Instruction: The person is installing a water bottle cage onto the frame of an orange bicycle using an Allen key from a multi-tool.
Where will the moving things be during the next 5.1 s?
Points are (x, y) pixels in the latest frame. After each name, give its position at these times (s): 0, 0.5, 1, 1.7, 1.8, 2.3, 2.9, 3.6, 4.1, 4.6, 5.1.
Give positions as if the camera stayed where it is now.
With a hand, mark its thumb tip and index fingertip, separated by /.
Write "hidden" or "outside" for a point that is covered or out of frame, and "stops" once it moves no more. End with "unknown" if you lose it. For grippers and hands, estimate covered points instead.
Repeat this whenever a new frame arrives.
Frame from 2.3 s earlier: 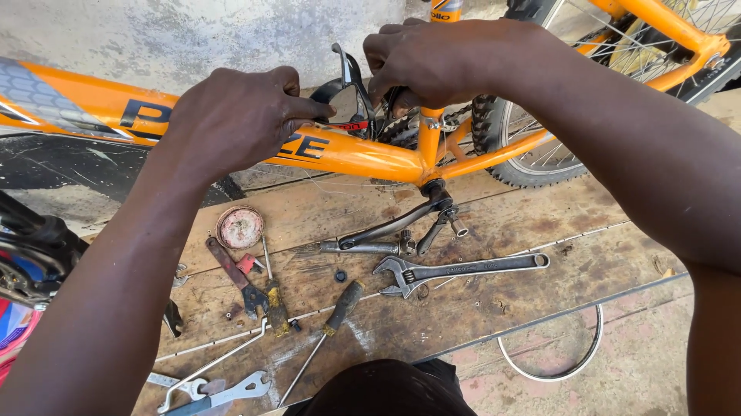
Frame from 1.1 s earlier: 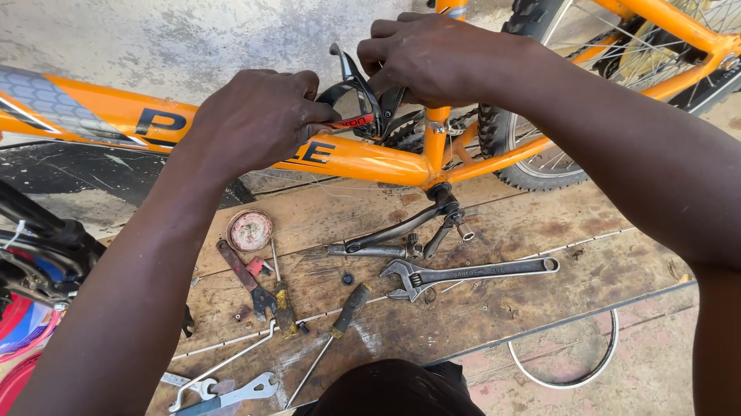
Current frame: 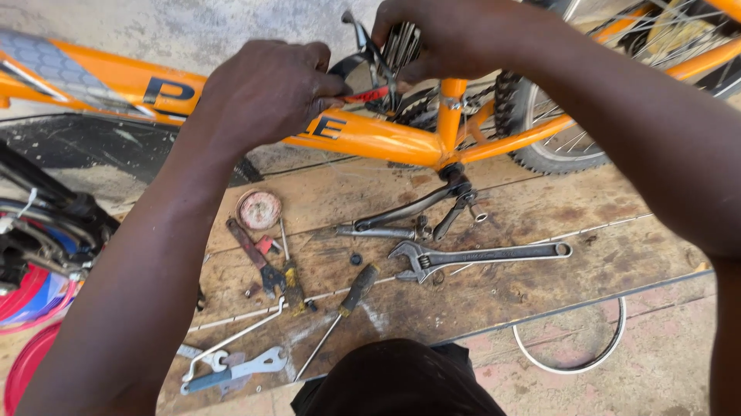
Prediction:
folding Allen key multi-tool: (401, 49) (401, 46) (409, 56) (417, 60) (418, 49) (420, 50) (413, 40) (407, 62) (417, 51) (401, 45) (409, 67)
right hand: (405, 81)/(386, 41) (399, 70)/(425, 38) (407, 37)/(399, 42) (418, 34)/(396, 58) (419, 76)/(391, 52) (414, 58)/(403, 37) (392, 41)/(413, 29) (398, 34)/(395, 31) (433, 66)/(395, 35) (387, 60)/(417, 42) (405, 38)/(394, 49)

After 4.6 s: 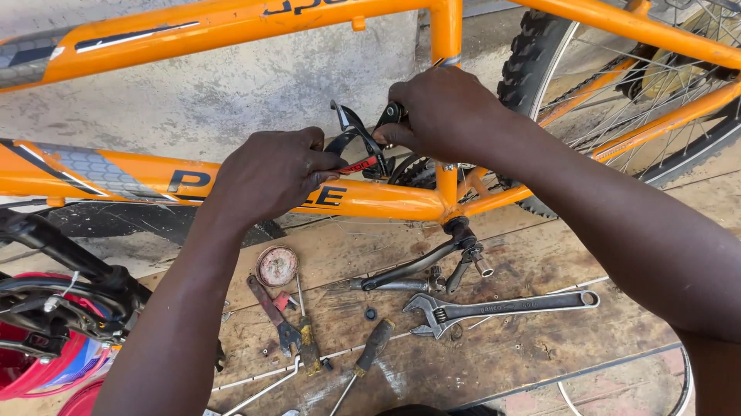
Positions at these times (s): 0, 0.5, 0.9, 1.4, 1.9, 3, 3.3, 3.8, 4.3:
folding Allen key multi-tool: (390, 121) (398, 140) (404, 136) (401, 125) (396, 130) (399, 137) (401, 131) (388, 133) (390, 129)
right hand: (378, 136)/(406, 117) (392, 117)/(384, 126) (412, 152)/(383, 122) (393, 134)/(389, 112) (380, 130)/(382, 117) (410, 150)/(376, 122) (396, 146)/(378, 121) (364, 124)/(391, 106) (381, 131)/(384, 117)

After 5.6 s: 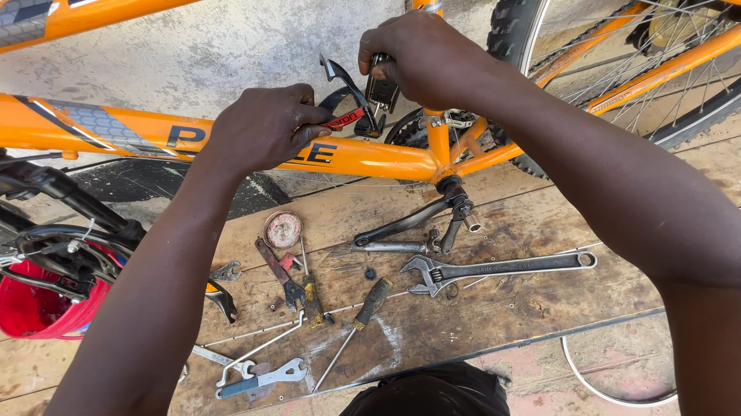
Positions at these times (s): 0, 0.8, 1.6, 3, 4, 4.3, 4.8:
black and red bottle cage: (346, 104) (347, 106) (346, 105) (328, 67) (238, 246) (233, 174) (246, 185)
folding Allen key multi-tool: (382, 84) (385, 79) (385, 84) (479, 125) (367, 224) (368, 235) (375, 299)
left hand: (327, 129)/(328, 120) (319, 128)/(328, 121) (320, 128)/(329, 122) (313, 107)/(319, 89) (307, 221)/(328, 203) (304, 157)/(336, 153) (307, 174)/(336, 176)
right hand: (376, 70)/(369, 69) (397, 96)/(367, 60) (398, 91)/(370, 77) (454, 118)/(486, 112) (354, 224)/(375, 215) (346, 219)/(353, 180) (371, 288)/(368, 281)

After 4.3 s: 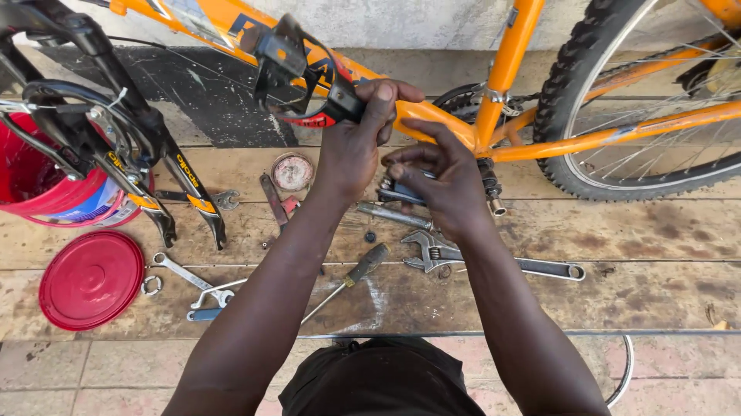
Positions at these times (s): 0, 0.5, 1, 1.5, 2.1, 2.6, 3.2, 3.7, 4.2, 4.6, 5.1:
black and red bottle cage: (307, 81) (308, 100) (358, 98) (423, 41) (422, 58) (417, 48) (419, 44) (420, 43) (418, 34) (418, 45) (416, 48)
folding Allen key multi-tool: (408, 188) (381, 258) (404, 246) stops
left hand: (388, 84)/(416, 92) (374, 107)/(400, 119) (425, 102)/(431, 122) (389, 72)/(377, 49) (391, 73)/(381, 57) (390, 69)/(376, 45) (388, 63)/(378, 38) (387, 64)/(380, 34) (387, 58)/(377, 35) (388, 65)/(370, 43) (384, 68)/(377, 43)
right hand: (394, 166)/(409, 130) (381, 247)/(379, 239) (423, 127)/(431, 121) (511, 79)/(522, 71) (451, 84)/(443, 81) (454, 80)/(450, 86) (450, 81)/(443, 77) (455, 69)/(450, 64) (452, 71)/(451, 67) (452, 84)/(458, 87) (445, 92)/(445, 88)

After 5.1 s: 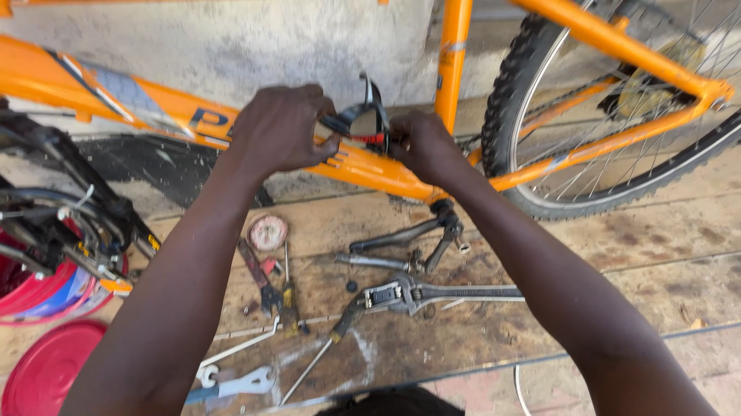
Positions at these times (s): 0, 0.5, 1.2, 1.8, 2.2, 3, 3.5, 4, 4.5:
left hand: (336, 140)/(328, 119) (338, 138)/(331, 118) (338, 137)/(334, 117) (339, 137)/(338, 112) (339, 136)/(341, 111) (340, 140)/(338, 115) (337, 134)/(342, 123) (336, 132)/(341, 131) (336, 133)/(343, 129)
right hand: (396, 151)/(395, 148) (380, 145)/(380, 138) (391, 143)/(390, 141) (380, 140)/(376, 139) (382, 147)/(378, 139) (378, 144)/(377, 139) (377, 143)/(381, 141) (388, 144)/(382, 140) (385, 143)/(379, 139)

